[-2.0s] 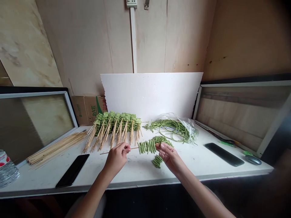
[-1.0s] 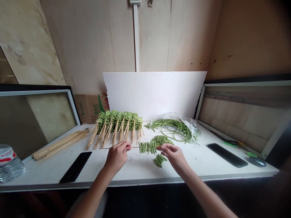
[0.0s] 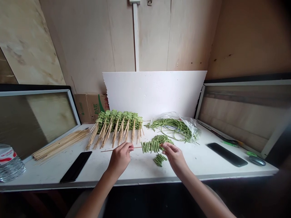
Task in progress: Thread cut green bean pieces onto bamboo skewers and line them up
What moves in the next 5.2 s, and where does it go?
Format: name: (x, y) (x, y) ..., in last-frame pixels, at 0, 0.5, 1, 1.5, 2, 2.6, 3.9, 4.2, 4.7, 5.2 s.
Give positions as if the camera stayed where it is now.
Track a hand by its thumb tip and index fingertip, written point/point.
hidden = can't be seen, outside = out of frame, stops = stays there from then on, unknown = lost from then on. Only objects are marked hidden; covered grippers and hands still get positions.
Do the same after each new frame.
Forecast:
cut green bean piece: hidden hidden hidden hidden hidden hidden (161, 156) (163, 147) stops
right hand: (163, 144)/(163, 145) (163, 146)/(162, 146) (162, 147)/(160, 146) (160, 148)/(159, 148) (165, 145)/(161, 144) (160, 148)/(157, 148) (160, 155)/(159, 153) (163, 146)/(161, 148) (166, 143)/(163, 144) (165, 144)/(162, 144)

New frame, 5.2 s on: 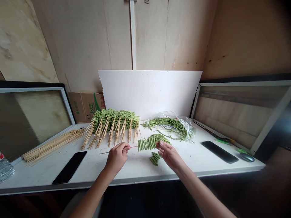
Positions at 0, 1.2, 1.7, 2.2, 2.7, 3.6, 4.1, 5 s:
bamboo skewer loaded with green beans: (142, 145) (144, 145) (143, 145) (143, 146) (143, 147) (152, 142) (124, 115) (117, 114)
left hand: (127, 147)/(129, 150) (126, 148)/(131, 150) (125, 150)/(130, 150) (124, 150)/(130, 151) (123, 150)/(130, 151) (127, 147)/(130, 151) (111, 133)/(112, 135) (115, 121)/(112, 123)
right hand: (161, 142)/(158, 143) (160, 142)/(159, 142) (159, 143)/(158, 143) (159, 144)/(157, 144) (157, 145)/(156, 147) (166, 138)/(165, 139) (171, 137)/(167, 139) (172, 148)/(167, 151)

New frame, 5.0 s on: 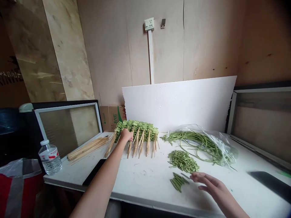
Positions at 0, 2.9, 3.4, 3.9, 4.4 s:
thin bamboo skewer: hidden hidden (99, 126) (134, 140) (156, 159)
cut green bean piece: hidden hidden (182, 174) (183, 166) (197, 154)
left hand: (134, 133)/(131, 135) (82, 155)/(79, 153) (93, 139)/(96, 138) (130, 148)/(131, 152) (147, 160)/(139, 167)
right hand: (198, 173)/(192, 176) (183, 169)/(181, 170) (183, 173)/(182, 173) (182, 164)/(182, 168) (201, 154)/(197, 153)

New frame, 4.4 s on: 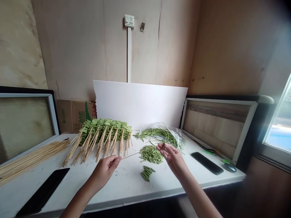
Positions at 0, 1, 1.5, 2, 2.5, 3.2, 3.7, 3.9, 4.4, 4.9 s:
cut green bean piece: (163, 145) (160, 148) (159, 151) (161, 148) (160, 150) (161, 146) (163, 145) (163, 145) (162, 148) (160, 150)
left hand: (121, 158)/(112, 167) (122, 161)/(112, 169) (122, 162)/(112, 171) (120, 160)/(120, 164) (122, 162)/(122, 169) (122, 162)/(123, 167) (122, 162)/(122, 167) (122, 163)/(122, 167) stops
right hand: (166, 144)/(163, 144) (162, 147)/(159, 149) (161, 150)/(158, 150) (164, 147)/(160, 148) (160, 151)/(157, 152) (163, 148)/(160, 146) (165, 146)/(162, 146) (164, 147)/(162, 146) (164, 149)/(162, 148) (160, 153)/(158, 153)

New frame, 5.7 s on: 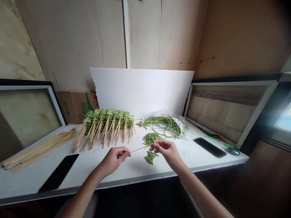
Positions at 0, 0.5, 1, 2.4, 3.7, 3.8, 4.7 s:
cut green bean piece: hidden hidden (155, 155) (165, 136) (164, 136) (164, 136) (157, 142)
left hand: (131, 152)/(131, 158) (133, 153)/(133, 160) (129, 149)/(130, 155) (129, 152)/(130, 155) (128, 151)/(130, 151) (128, 151)/(130, 153) (128, 152)/(132, 152)
right hand: (154, 145)/(152, 145) (151, 147)/(149, 146) (159, 156)/(157, 157) (167, 134)/(162, 135) (166, 135)/(163, 136) (165, 135)/(162, 137) (160, 139)/(156, 141)

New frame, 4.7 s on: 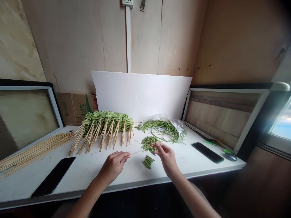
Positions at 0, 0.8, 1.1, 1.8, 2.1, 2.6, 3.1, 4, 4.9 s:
cut green bean piece: (155, 145) (147, 151) hidden hidden hidden hidden hidden hidden hidden
cut green bean piece: hidden hidden hidden (156, 145) (162, 139) (162, 140) (161, 140) (159, 141) (150, 146)
left hand: (126, 155)/(130, 155) (129, 157)/(132, 159) (126, 153)/(128, 154) (125, 153)/(127, 154) (127, 154)/(128, 156) (128, 155)/(129, 157) (127, 155)/(129, 157) (129, 157)/(130, 159) (133, 156)/(134, 160)
right hand: (158, 143)/(154, 145) (149, 149)/(145, 151) (152, 150)/(151, 152) (154, 145)/(154, 146) (164, 139)/(162, 138) (164, 139)/(161, 138) (163, 139)/(160, 139) (162, 140)/(160, 140) (152, 146)/(150, 146)

